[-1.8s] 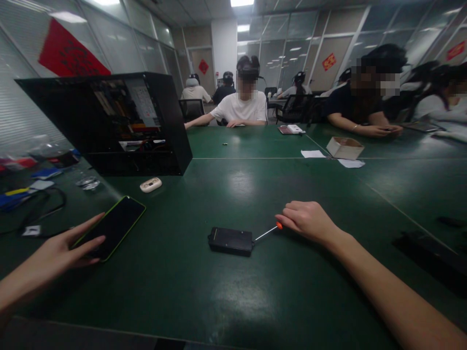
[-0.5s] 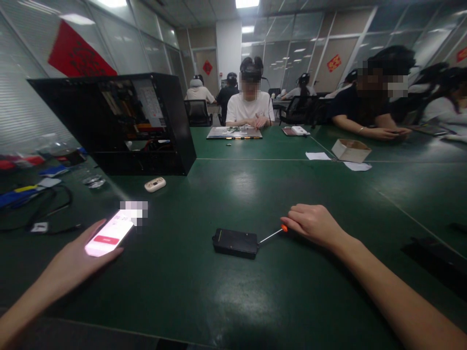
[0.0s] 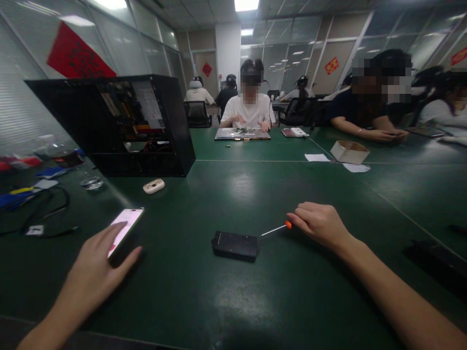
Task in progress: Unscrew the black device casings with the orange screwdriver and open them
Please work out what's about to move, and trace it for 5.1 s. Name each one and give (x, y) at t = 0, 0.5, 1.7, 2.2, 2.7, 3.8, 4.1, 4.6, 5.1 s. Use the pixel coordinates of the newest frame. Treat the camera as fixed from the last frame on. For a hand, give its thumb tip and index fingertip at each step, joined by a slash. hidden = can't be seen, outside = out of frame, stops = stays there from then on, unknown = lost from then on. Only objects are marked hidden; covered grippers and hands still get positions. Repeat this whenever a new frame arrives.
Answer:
orange and black screwdriver: (288, 225) (288, 231) (284, 236) (280, 234) (280, 230) (275, 240) (279, 239) (268, 232) (261, 231)
black device casing with green circuit board: (236, 249) (245, 251) (243, 254) (244, 251) (244, 250) (244, 248) stops
flat black casing lid: (236, 243) (247, 247) (244, 249) (245, 246) (245, 245) (245, 244) (245, 245) (239, 239) (240, 240)
left hand: (139, 244)/(130, 223) (259, 263)/(258, 236) (252, 257)/(256, 242) (253, 259)/(254, 240) (255, 257)/(254, 238) (260, 258)/(253, 237) (258, 257)/(252, 236) (246, 252)/(246, 232) (248, 251)/(248, 231)
right hand: (288, 215)/(298, 222) (287, 218)/(298, 226) (279, 224)/(290, 230) (274, 219)/(286, 229) (274, 215)/(284, 222) (271, 242)/(282, 244) (270, 242)/(285, 245) (267, 237)/(268, 231) (266, 235)/(260, 227)

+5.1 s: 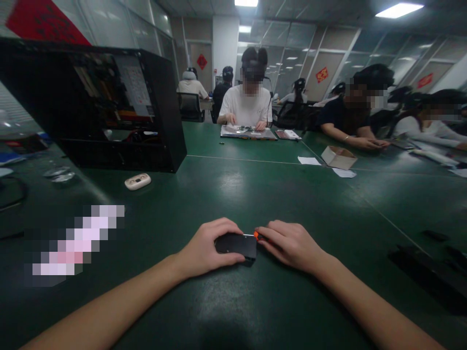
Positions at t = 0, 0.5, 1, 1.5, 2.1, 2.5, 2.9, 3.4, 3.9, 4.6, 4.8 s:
orange and black screwdriver: (258, 235) (262, 235) (258, 238) (247, 233) (260, 250) stops
black device casing with green circuit board: (236, 252) (241, 256) (241, 257) (234, 251) (269, 242) (398, 215) (384, 220) (379, 222) (388, 225) stops
flat black casing lid: (236, 245) (239, 250) (239, 250) (219, 213) (227, 220) (235, 226) (238, 227) (239, 236) (237, 239) (243, 248) (242, 247)
left hand: (246, 259)/(246, 237) (248, 266)/(249, 239) (247, 266)/(248, 239) (216, 201)/(226, 213) (233, 217)/(235, 219) (240, 226)/(242, 222) (242, 229)/(243, 225) (247, 239)/(248, 228) (242, 248)/(247, 227) (236, 252)/(247, 231) (238, 246)/(247, 230)
right hand: (264, 241)/(258, 232) (269, 238)/(260, 231) (258, 243)/(250, 238) (259, 238)/(252, 232) (274, 249)/(273, 222) (398, 213)/(410, 206) (380, 218)/(390, 214) (375, 215)/(381, 211) (241, 260)/(234, 234) (243, 268)/(240, 244) (242, 263)/(237, 242)

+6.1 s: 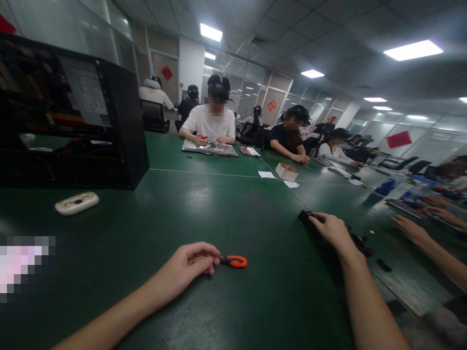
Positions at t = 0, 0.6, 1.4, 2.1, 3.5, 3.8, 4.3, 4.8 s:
orange and black screwdriver: (229, 261) (229, 261) (231, 250) (212, 212) (230, 212) (230, 213) (224, 213) (218, 219)
black device casing with green circuit board: (346, 259) (346, 259) (346, 259) (241, 236) (214, 240) stops
flat black casing lid: (350, 253) (350, 253) (350, 253) (241, 231) (215, 235) (216, 237) (215, 237) (211, 237)
left hand: (217, 258)/(221, 257) (217, 258)/(220, 260) (219, 252)/(225, 248) (204, 232)/(210, 228) (214, 245)/(215, 229) stops
right hand: (311, 216)/(311, 214) (305, 204)/(306, 210) (317, 214)/(316, 210) (243, 252)/(237, 228) (224, 212)/(227, 215) (222, 213)/(227, 215) (218, 214)/(217, 209) (214, 223)/(207, 221)

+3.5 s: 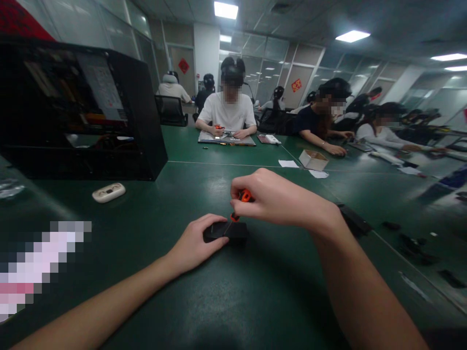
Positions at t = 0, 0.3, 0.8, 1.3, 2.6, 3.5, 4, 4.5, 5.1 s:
orange and black screwdriver: (240, 205) (239, 205) (234, 204) (227, 211) (243, 201) (279, 212) (276, 212) (255, 229) (245, 224)
right hand: (235, 205)/(238, 207) (232, 206)/(238, 208) (228, 207)/(227, 201) (223, 217)/(215, 214) (240, 193)/(235, 198) (279, 197)/(281, 197) (274, 199)/(277, 201) (251, 225)/(261, 227) (249, 228)/(242, 220)

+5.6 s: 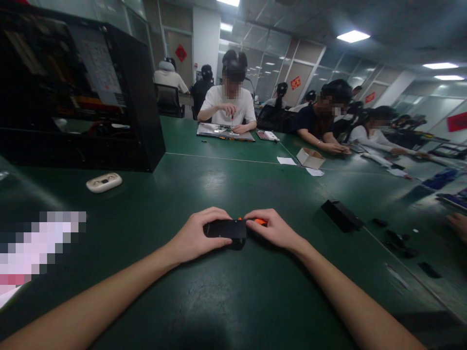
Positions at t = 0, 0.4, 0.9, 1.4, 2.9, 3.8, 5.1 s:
orange and black screwdriver: (252, 221) hidden hidden hidden (241, 222) stops
black device casing with green circuit board: (228, 237) (227, 235) (225, 234) (223, 229) (274, 233) (255, 243) (251, 250)
flat black casing lid: (226, 228) (224, 225) (224, 227) (219, 223) (208, 202) (224, 227) (224, 232)
left hand: (231, 239)/(233, 222) (231, 236)/(232, 218) (232, 239)/(232, 217) (225, 231)/(228, 214) (207, 196)/(208, 196) (238, 240)/(229, 218) (240, 247)/(242, 227)
right hand: (247, 221)/(243, 222) (245, 221)/(242, 217) (238, 238)/(229, 221) (238, 229)/(229, 218) (280, 222)/(272, 224) (259, 229)/(248, 230) (262, 265)/(250, 246)

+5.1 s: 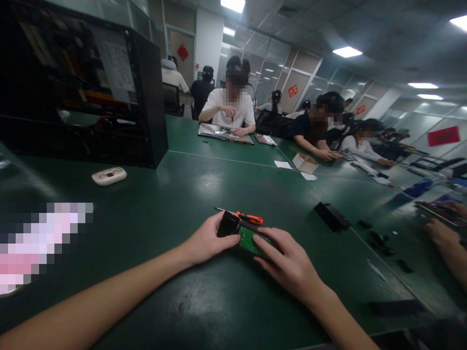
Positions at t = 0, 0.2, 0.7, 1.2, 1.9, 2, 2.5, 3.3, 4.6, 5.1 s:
black device casing with green circuit board: (332, 217) (332, 217) (332, 217) (332, 217) (332, 217) (332, 217) (332, 217) (332, 217) (322, 209) (227, 234)
black device casing with green circuit board: (253, 242) (257, 251) (359, 250) (358, 254) stops
flat black casing lid: (335, 212) (335, 212) (335, 212) (335, 212) (335, 212) (335, 212) (335, 212) (335, 212) (324, 203) (227, 230)
flat black casing lid: (228, 226) (234, 234) (222, 230) (229, 234) (369, 239) (367, 242) (359, 248) (366, 247) (361, 248) (361, 248)
left hand: (243, 239)/(245, 222) (247, 248)/(248, 232) (232, 214)/(237, 217) (232, 216)/(237, 216) (237, 224)/(245, 219) (237, 225)/(245, 220) (238, 224)/(246, 225) (238, 228)/(245, 232) (226, 212)/(232, 219) (236, 233)/(242, 226)
right hand: (262, 256)/(253, 238) (265, 266)/(253, 251) (356, 253)/(357, 235) (285, 235)/(279, 237) (361, 238)/(359, 230) (364, 242)/(362, 235) (357, 246)/(356, 238) (355, 242)/(348, 239) (319, 208)/(325, 208) (235, 245)/(237, 239)

